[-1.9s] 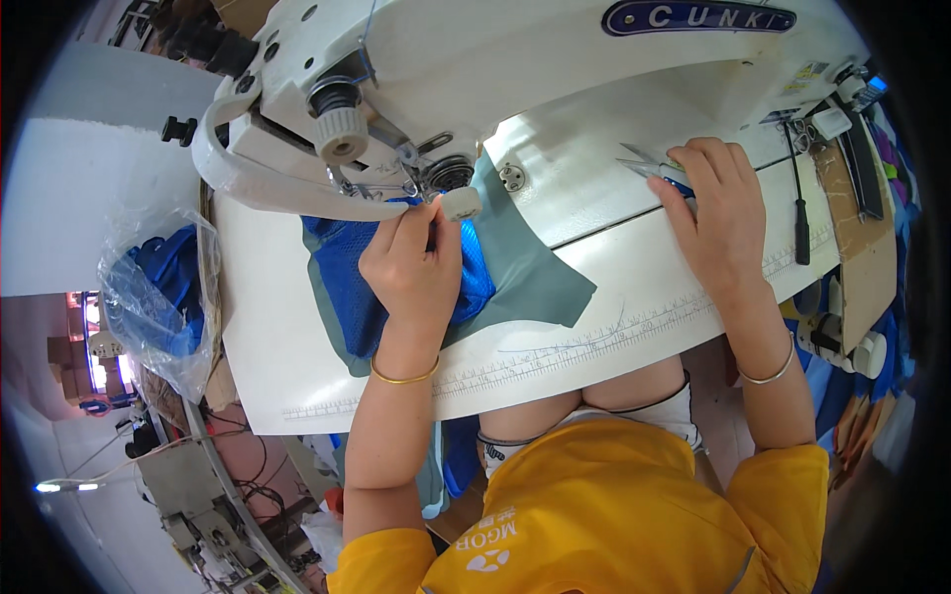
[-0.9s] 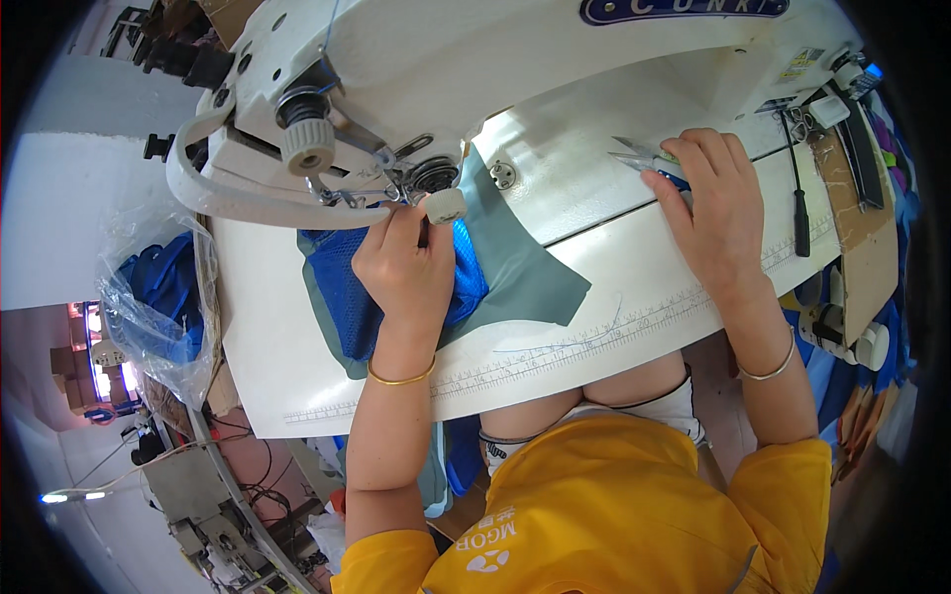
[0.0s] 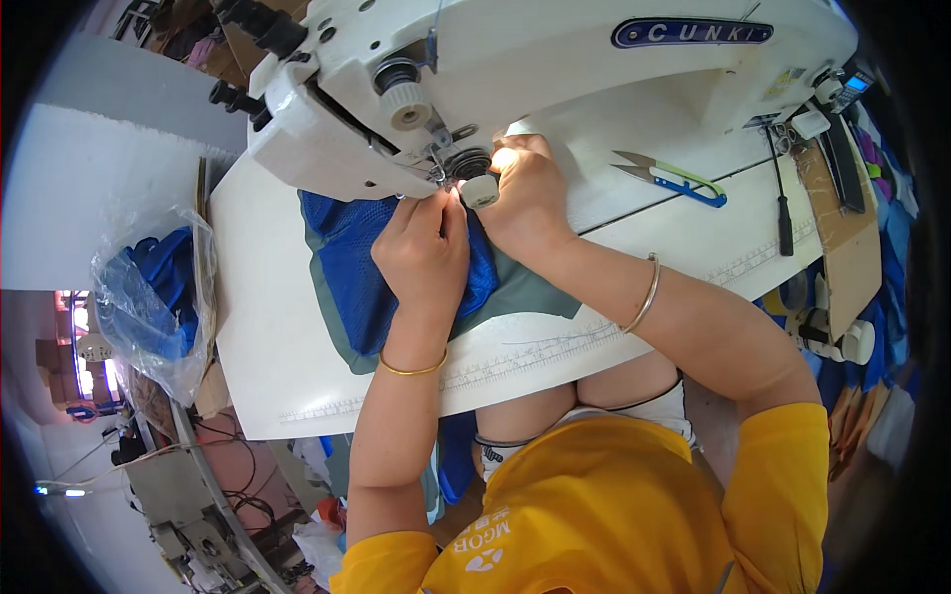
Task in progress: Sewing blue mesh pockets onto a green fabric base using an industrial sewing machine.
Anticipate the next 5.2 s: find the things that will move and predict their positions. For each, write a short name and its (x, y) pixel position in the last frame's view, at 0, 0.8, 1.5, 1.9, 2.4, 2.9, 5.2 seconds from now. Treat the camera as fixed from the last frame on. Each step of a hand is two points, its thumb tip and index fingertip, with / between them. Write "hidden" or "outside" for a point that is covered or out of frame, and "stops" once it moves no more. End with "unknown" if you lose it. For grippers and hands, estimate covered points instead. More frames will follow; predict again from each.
green fabric panel with blue mesh pockets: (401, 260) (401, 260) (401, 260) (401, 260) (387, 244) (368, 236) (291, 255)
left hand: (451, 195)/(446, 196) (449, 193)/(446, 195) (449, 198)/(445, 191) (451, 196)/(445, 186) (455, 206)/(422, 204) (415, 220)/(401, 205) (460, 195)/(461, 201)
right hand: (474, 180)/(475, 178) (482, 181)/(475, 179) (479, 185)/(482, 172) (479, 186)/(489, 181) (523, 235)/(531, 231) (503, 245)/(497, 239) (532, 182)/(533, 179)

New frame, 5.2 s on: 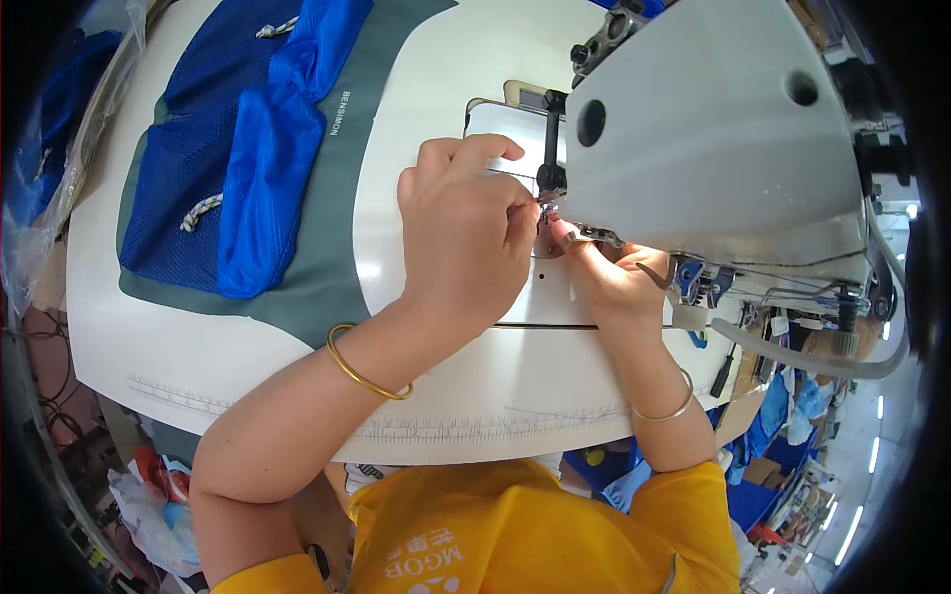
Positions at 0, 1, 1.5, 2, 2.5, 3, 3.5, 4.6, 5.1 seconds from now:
right hand: (567, 231)/(566, 227) (568, 233)/(569, 220) (571, 237)/(573, 224) (570, 236)/(574, 220) (571, 238)/(573, 223) (570, 233)/(573, 224) (566, 239)/(568, 228) (583, 236)/(587, 221) (587, 236)/(595, 221)

